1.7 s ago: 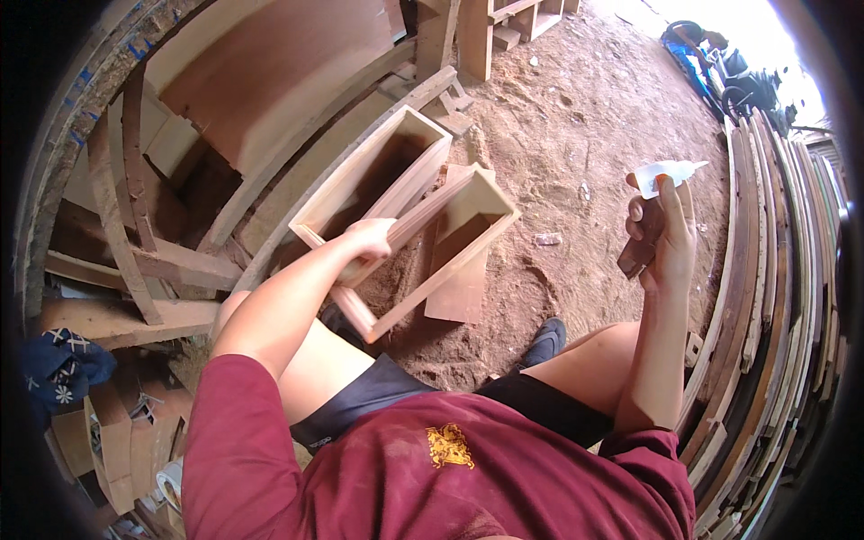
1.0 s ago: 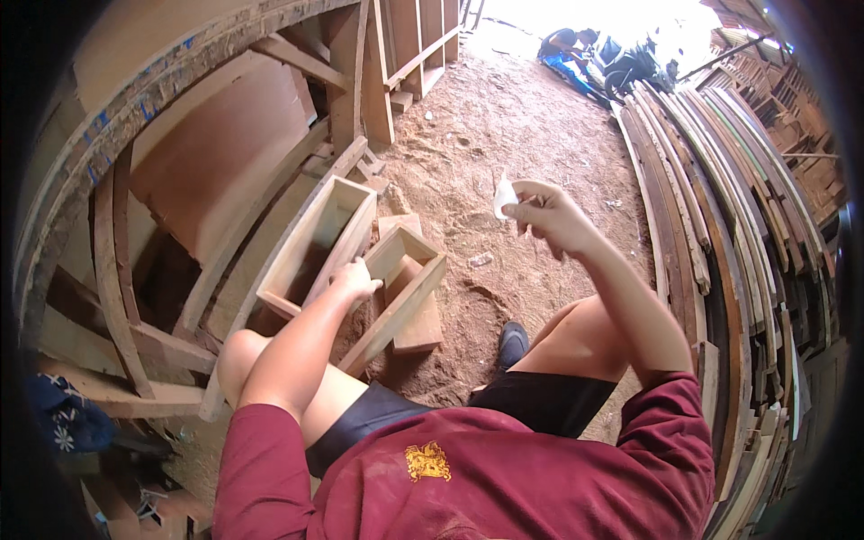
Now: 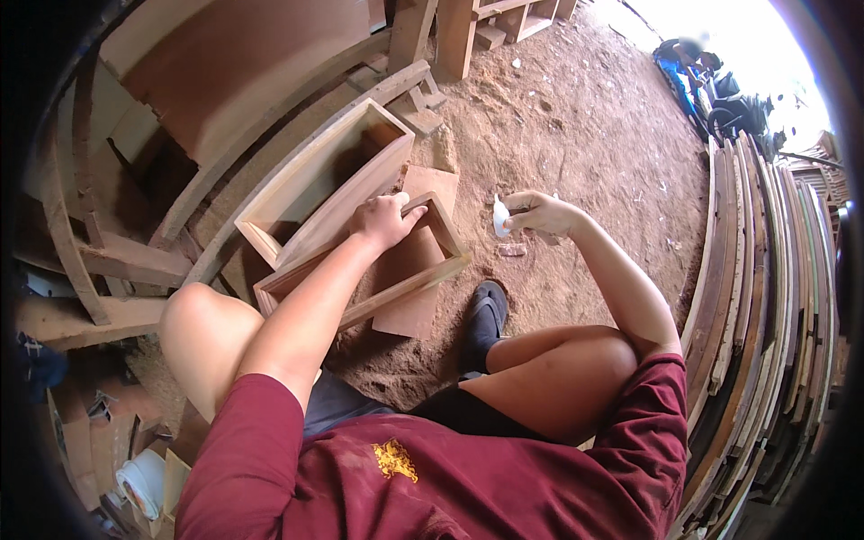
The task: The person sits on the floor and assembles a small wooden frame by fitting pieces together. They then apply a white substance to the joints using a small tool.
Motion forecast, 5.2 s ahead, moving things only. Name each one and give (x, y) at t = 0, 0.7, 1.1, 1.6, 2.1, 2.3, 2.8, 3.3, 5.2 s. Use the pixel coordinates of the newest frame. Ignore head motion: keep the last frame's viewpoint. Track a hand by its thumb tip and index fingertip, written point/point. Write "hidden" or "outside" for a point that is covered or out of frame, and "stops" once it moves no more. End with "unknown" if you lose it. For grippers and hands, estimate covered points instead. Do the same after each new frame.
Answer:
small white glue bottle: (501, 217) (507, 222) (486, 225) stops
left hand: (424, 209)/(403, 207) (445, 223)/(423, 217) (444, 223)/(424, 220) (433, 215)/(425, 220) stops
right hand: (505, 224)/(492, 220) (510, 227)/(502, 222) (493, 234)/(485, 225) stops

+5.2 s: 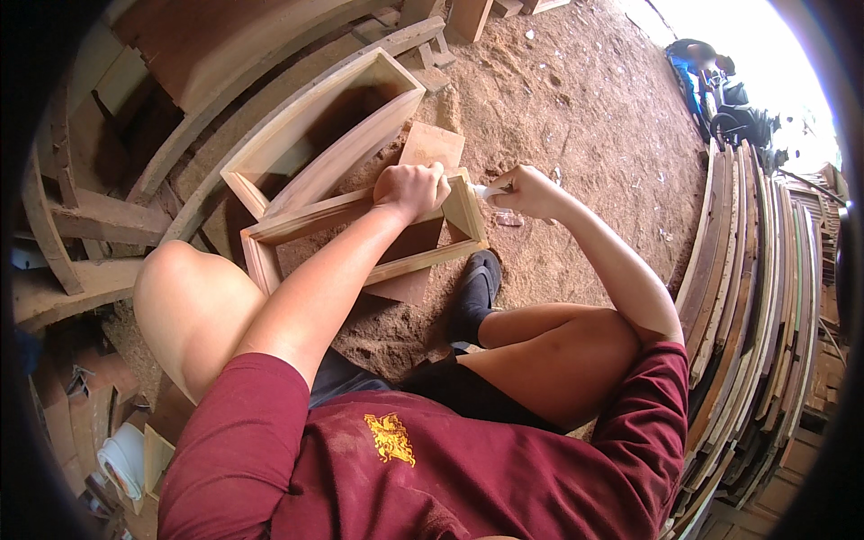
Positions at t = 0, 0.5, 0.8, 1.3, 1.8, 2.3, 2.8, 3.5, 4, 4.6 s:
small white glue bottle: (487, 192) (489, 196) (488, 196) (489, 203) (489, 205) (495, 212) (480, 177) (414, 138) (426, 143) (422, 142)
brown piece of sandpaper: hidden hidden hidden hidden hidden (540, 236) (514, 213) (524, 227) (493, 228) (483, 220)
left hand: (442, 175)/(431, 178) (442, 174)/(431, 179) (442, 175)/(430, 180) (442, 175)/(431, 179) (442, 176)/(431, 178) (442, 176)/(432, 178) (491, 171)/(485, 185) (418, 145)/(405, 142) (430, 149)/(414, 148) (425, 149)/(410, 148)
right hand: (495, 202)/(491, 195) (498, 207)/(493, 200) (498, 206)/(492, 198) (497, 211)/(493, 204) (498, 214)/(495, 206) (500, 220)/(495, 211) (484, 179)/(480, 174) (512, 208)/(505, 201) (483, 211)/(490, 211) (476, 205)/(488, 206)

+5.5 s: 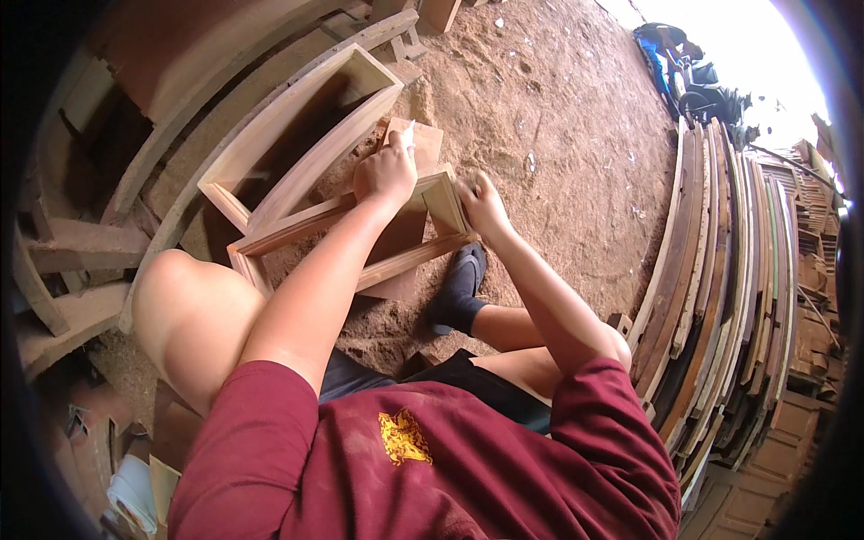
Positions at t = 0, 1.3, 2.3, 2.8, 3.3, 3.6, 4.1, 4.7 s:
brown piece of sandpaper: (466, 202) (456, 186) (461, 189) (456, 187) (460, 195) (469, 208) (467, 205) (459, 191)
right hand: (458, 184)/(466, 179) (446, 168)/(454, 169) (454, 167)/(465, 169) (446, 165)/(458, 166) (449, 171)/(460, 178) (456, 185)/(466, 181) (455, 180)/(465, 182) (448, 169)/(460, 169)

